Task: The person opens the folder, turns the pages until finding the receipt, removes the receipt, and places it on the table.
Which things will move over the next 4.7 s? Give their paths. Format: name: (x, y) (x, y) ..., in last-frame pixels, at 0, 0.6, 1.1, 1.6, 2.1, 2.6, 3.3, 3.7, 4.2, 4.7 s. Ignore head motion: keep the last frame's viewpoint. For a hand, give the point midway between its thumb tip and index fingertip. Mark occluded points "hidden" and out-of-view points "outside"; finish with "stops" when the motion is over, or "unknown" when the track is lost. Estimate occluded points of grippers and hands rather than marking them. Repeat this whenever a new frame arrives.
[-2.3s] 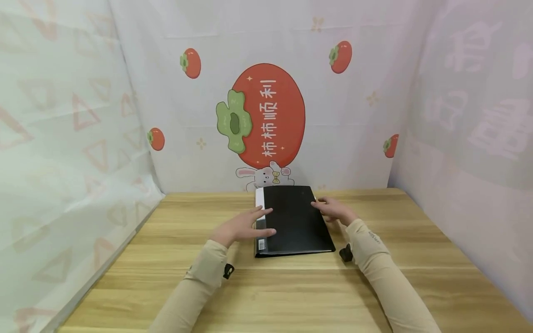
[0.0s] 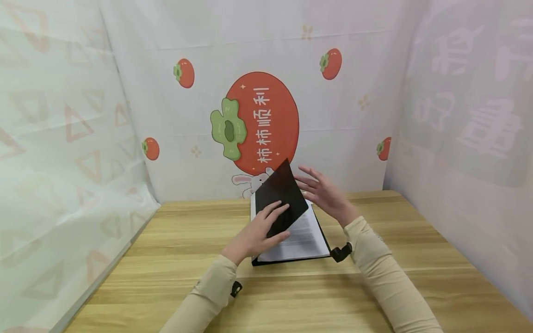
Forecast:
black folder: (282, 202) (265, 209) (264, 208) (260, 210) (256, 223) (251, 221) (248, 215) (245, 214) (243, 217) (241, 218)
left hand: (290, 221) (279, 205) (276, 206) (272, 206) (262, 201) (254, 201) (237, 198) (227, 197) (211, 196) (200, 199)
right hand: (304, 169) (284, 173) (280, 178) (276, 182) (270, 187) (293, 198) (307, 201) (310, 201) (308, 205) (307, 206)

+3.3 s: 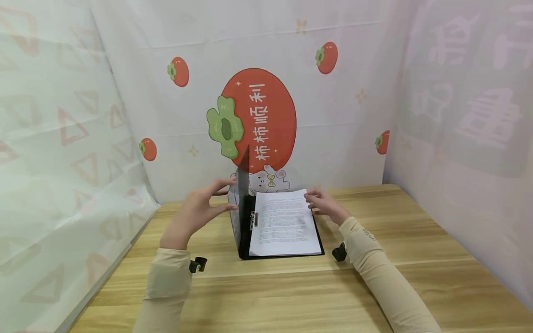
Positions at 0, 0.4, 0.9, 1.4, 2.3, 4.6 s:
left hand: (234, 198) (224, 197) (208, 196) (197, 199) (183, 228) (199, 225)

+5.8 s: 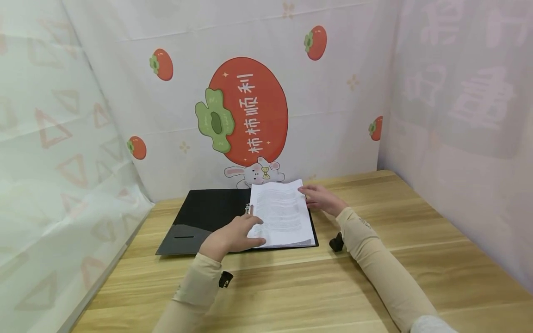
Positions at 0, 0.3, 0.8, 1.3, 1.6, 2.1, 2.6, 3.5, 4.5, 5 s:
printed white sheet: (278, 212) (279, 211) (278, 208) (275, 206) (274, 205) (270, 205) (269, 204) (269, 201) (264, 199) (258, 198)
left hand: (263, 235) (263, 237) (266, 241) (273, 230) (277, 219) (275, 209) (273, 212) (267, 215) (257, 213) (246, 210)
right hand: (300, 191) (300, 189) (300, 180) (293, 178) (290, 174) (283, 176) (278, 180) (286, 186) (297, 184) (299, 185)

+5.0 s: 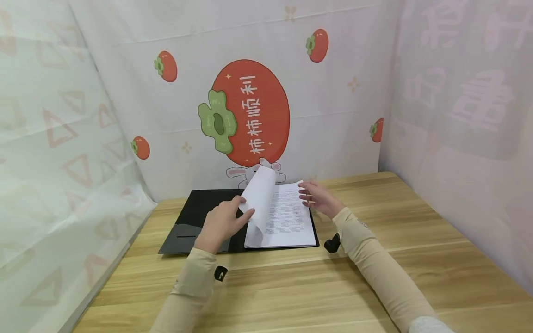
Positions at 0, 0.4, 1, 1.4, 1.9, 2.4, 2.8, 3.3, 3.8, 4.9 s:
printed white sheet: (260, 198) (255, 198) (248, 200) (245, 204) (243, 208) (240, 213) stops
left hand: (248, 209) (240, 209) (228, 212) (223, 217) (218, 224) (215, 231) (214, 235) (214, 237) (215, 242) (217, 240)

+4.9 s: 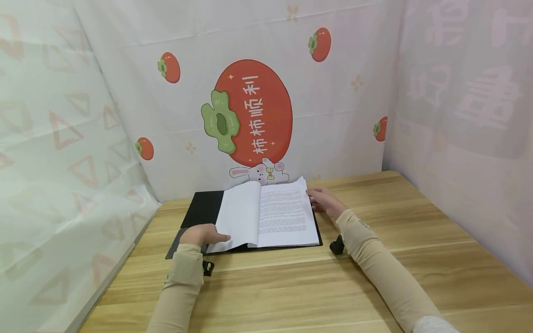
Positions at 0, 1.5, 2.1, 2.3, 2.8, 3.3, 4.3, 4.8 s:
printed white sheet: (285, 213) (283, 210) (283, 210) (282, 208) (282, 203) (274, 197) (269, 195) (270, 195)
left hand: (220, 240) (234, 230) (250, 223) (260, 221) (280, 220) (289, 219) stops
right hand: (309, 192) (304, 195) (300, 191) (298, 190) (293, 188) (285, 187) (277, 186) (277, 186)

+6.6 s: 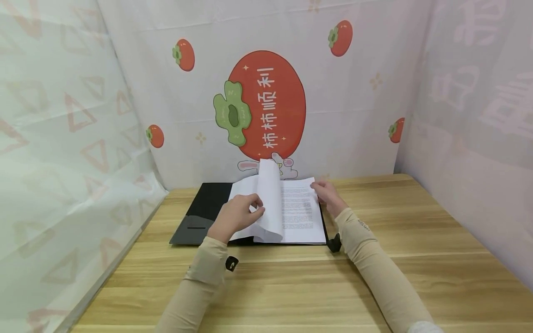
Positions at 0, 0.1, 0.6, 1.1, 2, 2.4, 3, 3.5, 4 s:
printed white sheet: (270, 199) (268, 200) (263, 202) (256, 203) (255, 203) (254, 202) stops
left hand: (262, 211) (260, 213) (249, 218) (241, 221) (239, 223) (236, 223) (243, 208) (252, 206) (252, 194)

